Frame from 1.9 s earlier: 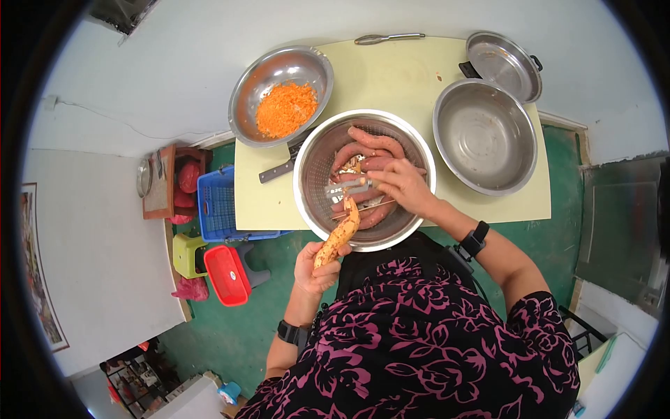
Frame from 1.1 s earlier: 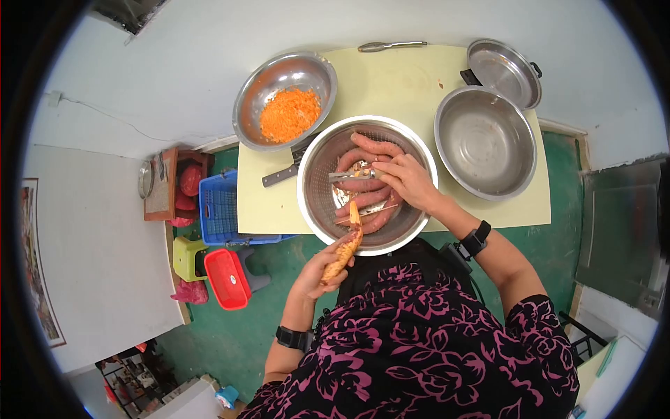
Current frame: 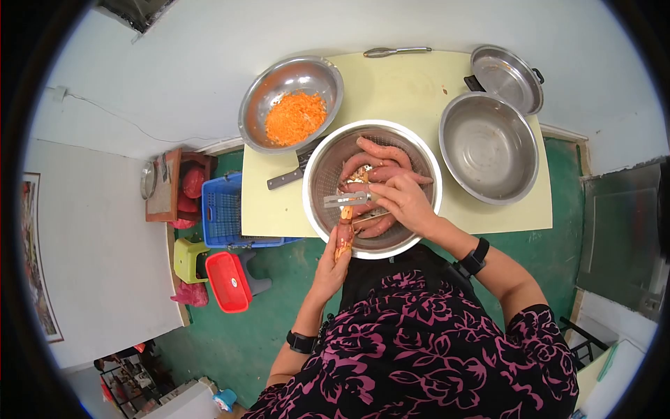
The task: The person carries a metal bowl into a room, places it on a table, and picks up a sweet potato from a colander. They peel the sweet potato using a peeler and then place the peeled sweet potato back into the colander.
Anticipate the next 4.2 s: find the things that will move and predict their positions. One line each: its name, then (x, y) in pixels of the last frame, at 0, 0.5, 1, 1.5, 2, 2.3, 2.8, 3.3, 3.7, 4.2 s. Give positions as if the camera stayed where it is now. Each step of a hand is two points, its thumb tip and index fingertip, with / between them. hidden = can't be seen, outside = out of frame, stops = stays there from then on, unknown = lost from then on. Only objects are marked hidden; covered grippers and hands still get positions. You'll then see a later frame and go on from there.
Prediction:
partly peeled sweet potato: (344, 233) (338, 236) (336, 225) (342, 226) (345, 222) (342, 222) (340, 219) (337, 219) (342, 223) (342, 224)
metal peeler with wooden handle: (358, 198) (374, 179) (359, 184) (349, 214) (354, 209) (349, 222) (353, 202) (358, 196) (352, 211) (352, 216)
left hand: (349, 251)/(336, 225) (337, 241)/(342, 227) (346, 240)/(342, 222) (355, 244)/(352, 228) (357, 243)/(353, 227) (356, 243)/(353, 227) (356, 241)/(350, 224) (352, 241)/(347, 228) (352, 241)/(350, 226) (353, 246)/(350, 222)
right hand: (381, 200)/(374, 189) (393, 182)/(392, 174) (378, 196)/(376, 190) (364, 222)/(367, 210) (367, 216)/(366, 200) (367, 222)/(368, 207) (366, 214)/(371, 204) (369, 207)/(373, 198) (362, 217)/(364, 202) (364, 220)/(364, 207)

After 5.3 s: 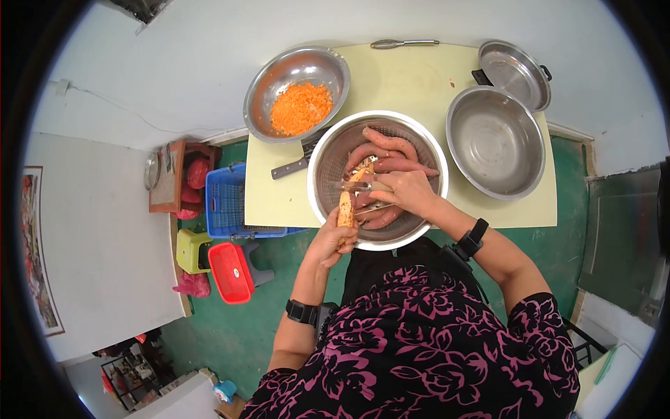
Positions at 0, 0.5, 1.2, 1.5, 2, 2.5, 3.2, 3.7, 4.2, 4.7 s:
metal peeler with wooden handle: (363, 186) (349, 204) (349, 204) (347, 193) (351, 200) (362, 179) (352, 204) (363, 191) (361, 194) (356, 199)
left hand: (355, 231)/(353, 206) (356, 233)/(355, 210) (352, 241)/(354, 211) (349, 239)/(350, 210) (344, 221)/(352, 208) (348, 225)/(356, 207) (349, 236)/(356, 214) stops
right hand: (374, 194)/(369, 177) (374, 213)/(364, 194) (373, 203)/(362, 193) (372, 196)/(362, 184) (378, 207)/(368, 193) (384, 196)/(374, 189) (376, 208)/(371, 196) stops

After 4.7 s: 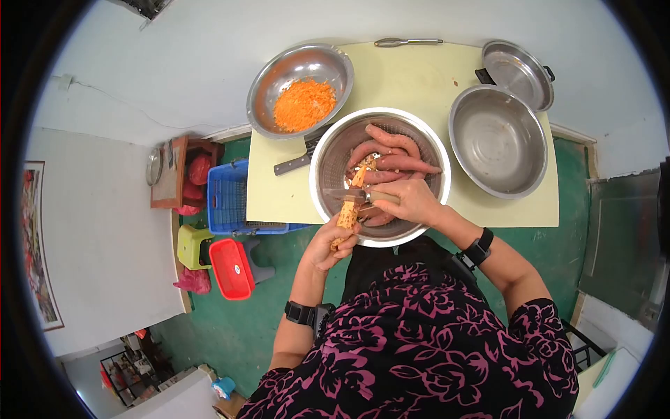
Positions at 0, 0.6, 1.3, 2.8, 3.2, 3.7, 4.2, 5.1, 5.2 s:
partly peeled sweet potato: (349, 211) (344, 209) (350, 206) (348, 207) (351, 205) (350, 200) (349, 194) stops
metal peeler with wooden handle: (358, 195) (354, 202) (365, 184) (371, 162) (366, 178) (362, 180) stops
left hand: (350, 231)/(357, 210) (337, 224)/(350, 209) (342, 224)/(356, 211) (333, 224)/(355, 211) (358, 228)/(349, 199) (362, 225)/(347, 188) (359, 223)/(338, 190) (359, 217)/(349, 187) (363, 219)/(354, 189)
right hand: (380, 201)/(377, 191) (377, 208)/(373, 198) (382, 194)/(378, 184) (392, 178)/(388, 162) (385, 191)/(378, 174) (381, 194)/(372, 173) stops

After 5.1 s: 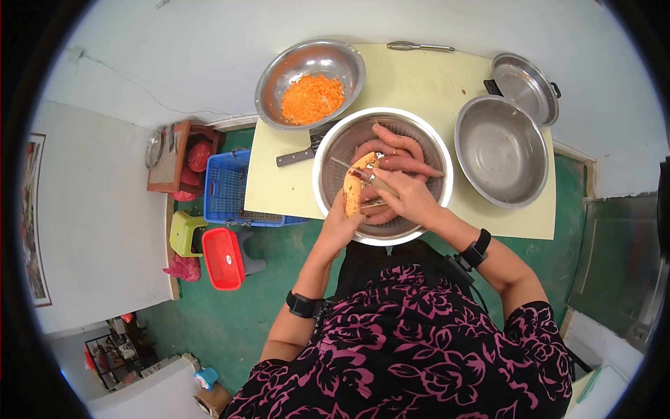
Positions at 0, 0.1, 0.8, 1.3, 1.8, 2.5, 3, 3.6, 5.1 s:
partly peeled sweet potato: (352, 189) (353, 189) (355, 190) (352, 183) (352, 185) (354, 187) (357, 185) (358, 187) (338, 177)
metal peeler with wooden handle: (365, 174) (366, 175) (363, 186) (363, 174) (365, 173) (367, 176) (379, 162) (369, 178) (378, 165)
left hand: (361, 214)/(353, 183) (366, 215)/(358, 185) (364, 216)/(358, 184) (359, 211)/(340, 175) (357, 214)/(338, 182) (359, 214)/(360, 198) (361, 217)/(361, 196) (361, 211)/(366, 198) (335, 179)/(349, 173)
right hand: (380, 192)/(375, 170) (384, 191)/(378, 169) (382, 198)/(376, 177) (381, 190)/(374, 172) (380, 189)/(375, 170) (384, 192)/(377, 171) (395, 179)/(389, 159) (388, 190)/(385, 172) (394, 187)/(392, 173)

